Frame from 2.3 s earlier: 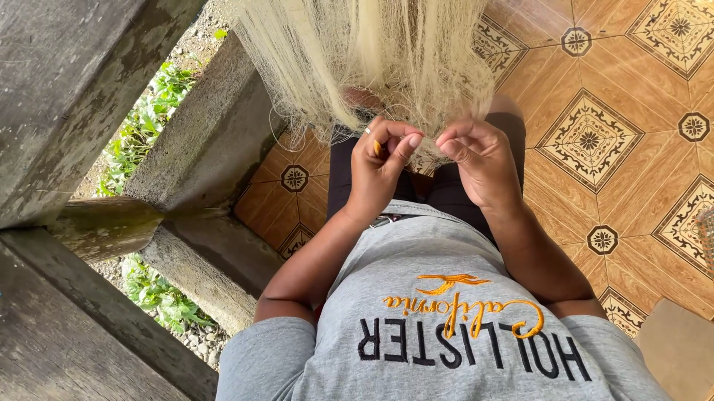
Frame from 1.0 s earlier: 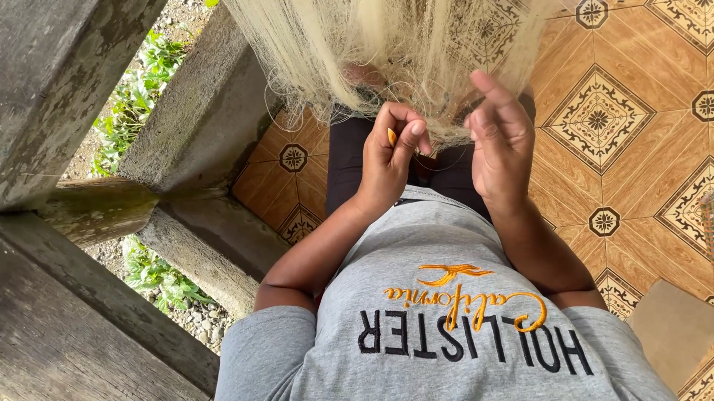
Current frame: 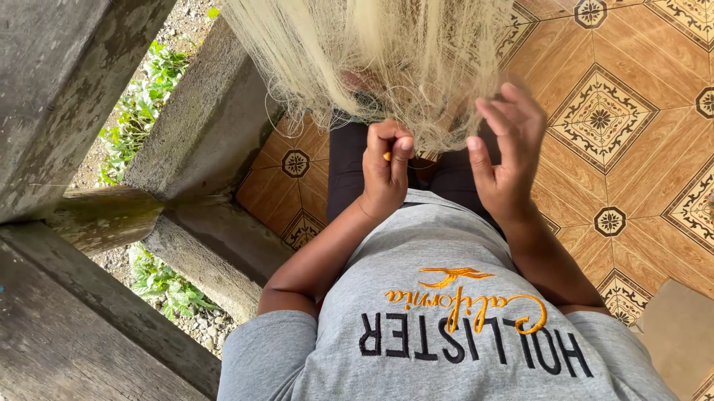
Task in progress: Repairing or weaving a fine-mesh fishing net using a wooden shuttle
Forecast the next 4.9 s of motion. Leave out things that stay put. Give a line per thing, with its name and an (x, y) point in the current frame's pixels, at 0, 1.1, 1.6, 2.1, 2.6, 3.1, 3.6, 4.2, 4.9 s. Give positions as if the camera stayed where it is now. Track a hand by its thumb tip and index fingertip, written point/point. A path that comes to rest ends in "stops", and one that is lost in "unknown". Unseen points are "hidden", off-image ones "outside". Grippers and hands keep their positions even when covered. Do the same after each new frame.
cream fine-mesh fishing net: (385, 61) (386, 68) (397, 63) (402, 64) (396, 59) (398, 55) (398, 55) (395, 57) (390, 60)
orange netting shuttle: (389, 157) (371, 148) (383, 142) (385, 134) (374, 123) (380, 135) (382, 138) (380, 148) (372, 134)
left hand: (407, 137)/(408, 139) (388, 128)/(394, 129) (401, 122)/(409, 125) (401, 116)/(411, 119) (386, 101)/(394, 104) (397, 117)/(406, 121) (398, 120)/(408, 123) (398, 128)/(406, 130) (387, 115)/(395, 119)
right hand: (469, 131)/(472, 100) (478, 106)/(465, 93) (463, 121)/(467, 113) (496, 120)/(492, 97) (484, 147)/(473, 167) (460, 134)/(458, 129) (454, 134)/(451, 114) (452, 123)/(449, 109) (449, 127)/(443, 126)

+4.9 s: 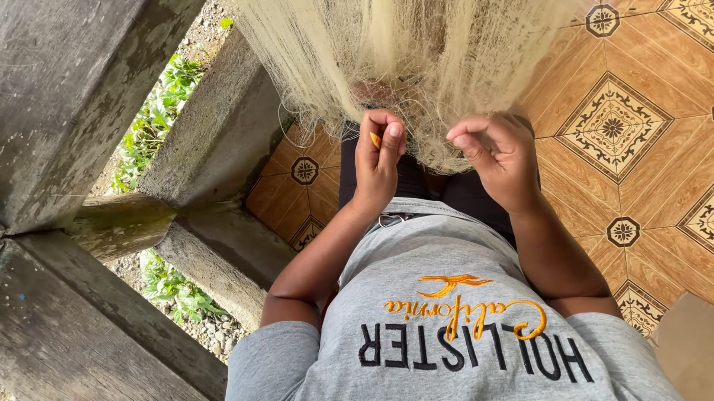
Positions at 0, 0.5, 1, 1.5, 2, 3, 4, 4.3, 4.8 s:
orange netting shuttle: (378, 143) (344, 149) (388, 186) (393, 179) (382, 181) (383, 177) (385, 177) (385, 176) (396, 176)
left hand: (393, 124)/(401, 127) (346, 116)/(352, 107) (441, 173)/(427, 154) (434, 156)/(430, 154) (436, 166)/(430, 161) (435, 164)/(430, 160) (439, 165)/(436, 161) (439, 165)/(436, 161) (439, 158)/(433, 156)
right hand: (456, 135)/(449, 135) (443, 155)/(439, 154) (442, 154)/(439, 151) (446, 152)/(442, 144) (464, 163)/(431, 139) (459, 165)/(448, 149) (445, 168)/(448, 161) (448, 162)/(450, 156) (451, 158)/(447, 154)

